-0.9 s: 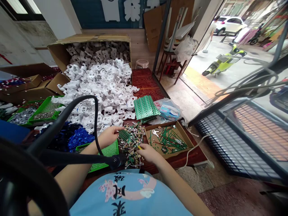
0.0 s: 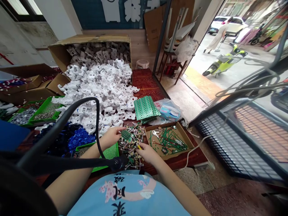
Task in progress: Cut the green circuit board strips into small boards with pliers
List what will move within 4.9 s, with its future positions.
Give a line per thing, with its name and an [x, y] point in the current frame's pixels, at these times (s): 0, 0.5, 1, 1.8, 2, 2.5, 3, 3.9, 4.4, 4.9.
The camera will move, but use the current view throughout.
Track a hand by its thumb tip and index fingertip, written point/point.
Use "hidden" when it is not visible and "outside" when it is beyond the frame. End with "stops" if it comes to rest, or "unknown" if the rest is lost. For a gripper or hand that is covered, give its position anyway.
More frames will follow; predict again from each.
yellow-handled pliers: [139, 146] [138, 146] [138, 145] [137, 147] [136, 146] [136, 149] [136, 148] [138, 149] [167, 131] [165, 107]
left hand: [122, 135]/[127, 128] [122, 134]/[125, 128] [121, 134]/[125, 128] [124, 136]/[127, 129] [125, 136]/[128, 129] [125, 134]/[127, 128] [127, 138]/[128, 132] [122, 134]/[126, 131] [113, 138]/[113, 136] [101, 152]/[103, 149]
right hand: [137, 151]/[137, 152] [135, 150]/[133, 150] [134, 148]/[135, 144] [133, 150]/[134, 149] [133, 150]/[133, 148] [133, 152]/[133, 151] [134, 151]/[133, 151] [136, 152]/[139, 142] [162, 133]/[168, 133] [162, 106]/[171, 107]

